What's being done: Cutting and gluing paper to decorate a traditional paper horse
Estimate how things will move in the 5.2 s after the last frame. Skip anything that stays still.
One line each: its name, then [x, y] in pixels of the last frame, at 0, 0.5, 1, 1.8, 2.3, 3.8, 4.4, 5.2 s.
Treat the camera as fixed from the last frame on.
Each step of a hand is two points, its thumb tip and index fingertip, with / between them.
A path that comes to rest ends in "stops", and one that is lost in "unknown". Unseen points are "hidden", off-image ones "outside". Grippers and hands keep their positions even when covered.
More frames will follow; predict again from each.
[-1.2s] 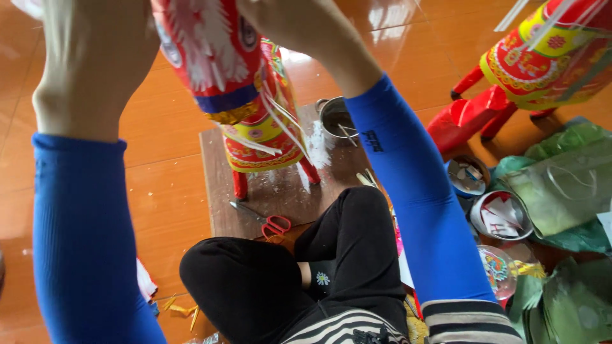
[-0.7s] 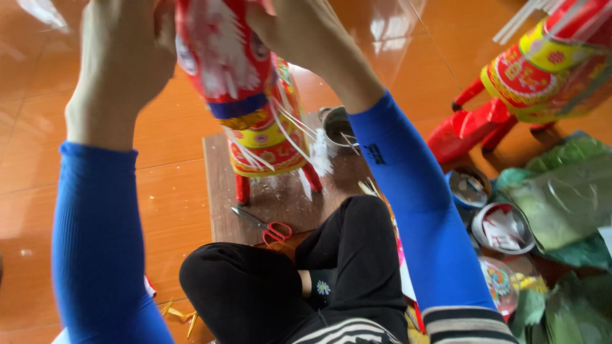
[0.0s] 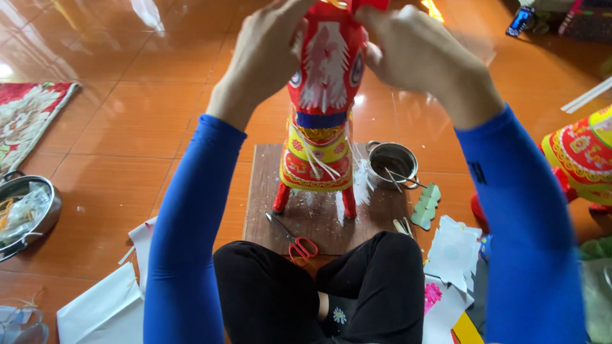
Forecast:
pink paper flower: [431, 294] [431, 294] [431, 294] [431, 294] hidden [453, 284] [372, 273] [356, 263]
left hand: [299, 30]/outside [304, 30]/outside [302, 38]/outside [285, 25]/[287, 9] [264, 131]/[253, 110] [322, 260]/[326, 252] [367, 280]/[369, 275] [349, 270]/[349, 258]
right hand: [363, 50]/[357, 27] [372, 57]/[352, 38] [355, 59]/[349, 32] [354, 53]/[346, 40] [417, 174]/[414, 172] [445, 289]/[444, 292] [433, 273]/[431, 272] [501, 310]/[507, 301]

